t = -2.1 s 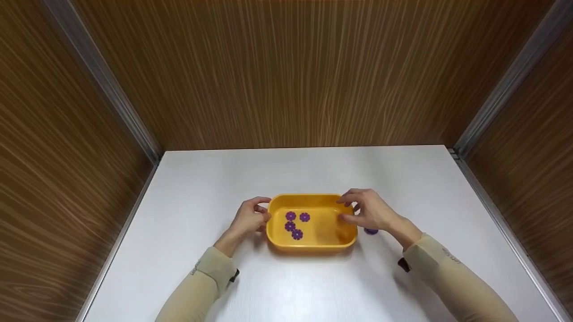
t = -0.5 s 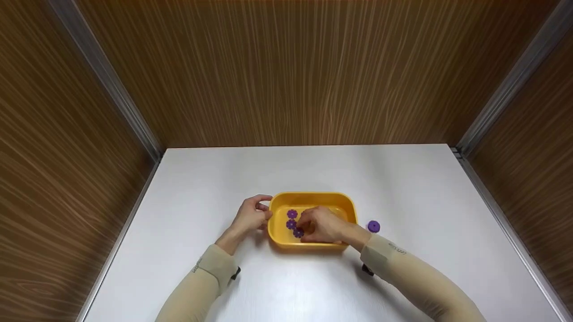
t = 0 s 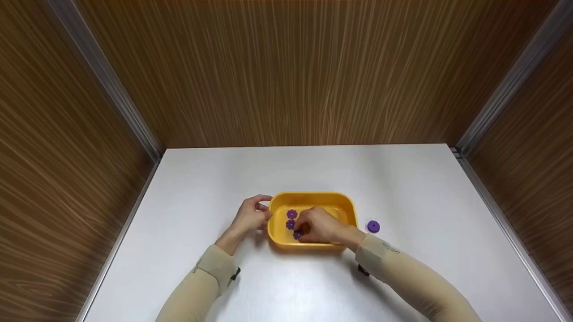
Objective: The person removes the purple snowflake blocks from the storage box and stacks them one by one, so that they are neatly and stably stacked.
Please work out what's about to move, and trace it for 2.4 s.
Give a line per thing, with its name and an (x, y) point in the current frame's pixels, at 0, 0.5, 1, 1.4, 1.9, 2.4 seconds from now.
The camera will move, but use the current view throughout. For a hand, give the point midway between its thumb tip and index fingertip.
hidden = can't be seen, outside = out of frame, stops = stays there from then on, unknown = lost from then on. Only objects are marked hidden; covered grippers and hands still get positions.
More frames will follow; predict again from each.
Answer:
purple snowflake block: (298, 234) (298, 235) (299, 235) (300, 233) (304, 230) (311, 226)
right hand: (299, 233) (299, 234) (300, 234) (301, 233) (304, 230) (314, 224)

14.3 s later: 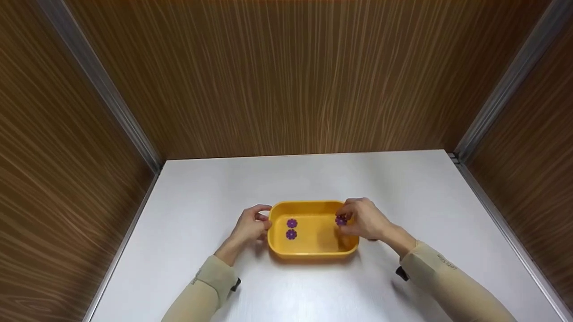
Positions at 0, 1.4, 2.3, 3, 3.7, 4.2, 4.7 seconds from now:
purple snowflake block: (341, 220) (364, 220) (374, 231) stops
right hand: (342, 220) (365, 221) (376, 231) (376, 233) (375, 234) (374, 233) (364, 218)

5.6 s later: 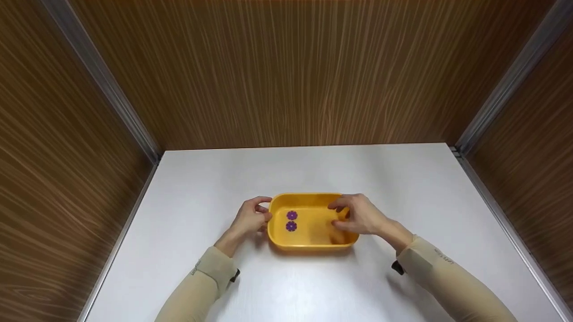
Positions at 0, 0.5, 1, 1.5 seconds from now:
right hand: (335, 214) (323, 216) (310, 220) (302, 223)

